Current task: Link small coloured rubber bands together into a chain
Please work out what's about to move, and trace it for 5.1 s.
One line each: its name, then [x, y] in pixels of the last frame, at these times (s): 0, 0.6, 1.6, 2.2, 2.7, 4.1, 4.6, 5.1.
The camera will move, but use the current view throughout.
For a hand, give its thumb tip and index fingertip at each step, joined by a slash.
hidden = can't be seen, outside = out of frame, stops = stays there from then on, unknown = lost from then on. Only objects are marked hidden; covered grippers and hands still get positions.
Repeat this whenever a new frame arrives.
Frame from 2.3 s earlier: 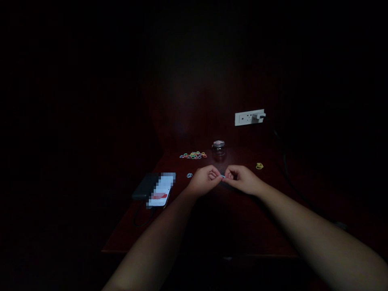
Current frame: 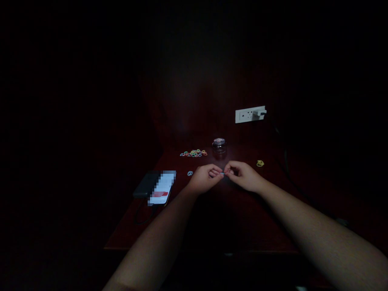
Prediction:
light blue rubber band: [224, 172] [224, 173] [223, 173] [223, 175] [223, 174] [221, 191] stops
left hand: [223, 177]/[222, 173] [223, 176]/[221, 174] [223, 176]/[221, 174] [223, 176]/[222, 175] [223, 176]/[222, 175] [219, 193]/[211, 185] stops
right hand: [226, 174]/[226, 175] [225, 175]/[224, 173] [225, 175]/[225, 176] [224, 174]/[226, 177] [222, 175]/[224, 176] [221, 191]/[227, 191] [222, 190]/[226, 191] [223, 188]/[226, 189]

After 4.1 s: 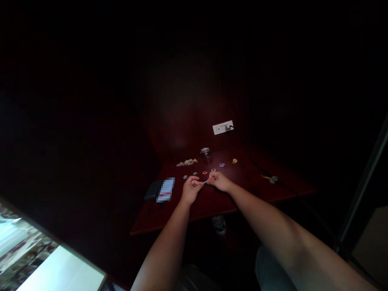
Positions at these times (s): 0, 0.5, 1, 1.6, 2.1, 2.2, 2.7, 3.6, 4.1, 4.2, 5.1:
left hand: [204, 183]/[199, 180] [205, 184]/[200, 180] [205, 184]/[200, 180] [205, 184]/[200, 181] [205, 185]/[201, 181] [205, 185]/[201, 181] [205, 186]/[203, 182] [205, 184]/[204, 184] stops

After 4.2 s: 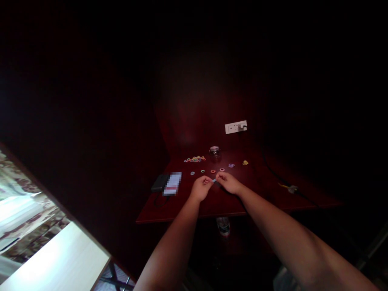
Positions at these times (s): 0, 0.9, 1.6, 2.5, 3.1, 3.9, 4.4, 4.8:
light blue rubber band: [215, 180] [215, 181] [215, 180] [216, 180] [215, 180] [215, 175] [213, 170] [213, 171]
left hand: [213, 182]/[212, 183] [215, 183]/[214, 184] [214, 184]/[214, 185] [214, 183]/[214, 185] [213, 182]/[213, 183] [215, 174]/[216, 177] [211, 170]/[212, 173] [212, 171]/[212, 174]
right hand: [216, 179]/[218, 182] [216, 177]/[219, 181] [217, 177]/[220, 181] [218, 176]/[221, 180] [216, 177]/[219, 181] [216, 179]/[215, 181] [213, 171]/[212, 169] [214, 173]/[213, 171]

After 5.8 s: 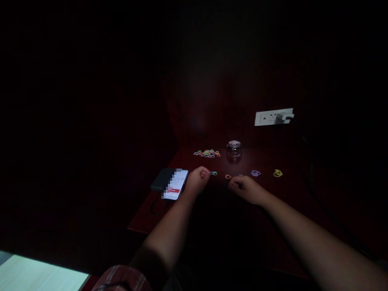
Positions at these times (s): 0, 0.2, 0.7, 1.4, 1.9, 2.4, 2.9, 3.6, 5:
light blue rubber band: [212, 173] [204, 171] [202, 173] hidden hidden hidden hidden [203, 174] [203, 174]
red-orange rubber band: hidden hidden hidden hidden hidden [217, 155] [218, 146] [232, 175] [231, 175]
left hand: [209, 173]/[209, 175] [200, 171]/[201, 173] [198, 172]/[198, 174] [204, 169]/[203, 168] [219, 156]/[218, 156] [219, 155]/[216, 155] [218, 144]/[217, 146] [231, 174]/[232, 178] [230, 173]/[231, 177]
right hand: [228, 188]/[231, 192] [227, 190]/[231, 194] [227, 192]/[233, 195] [228, 196]/[238, 199] [229, 197]/[238, 201] [228, 198]/[235, 203] [229, 198]/[237, 202] [231, 178]/[229, 171] [232, 177]/[229, 174]

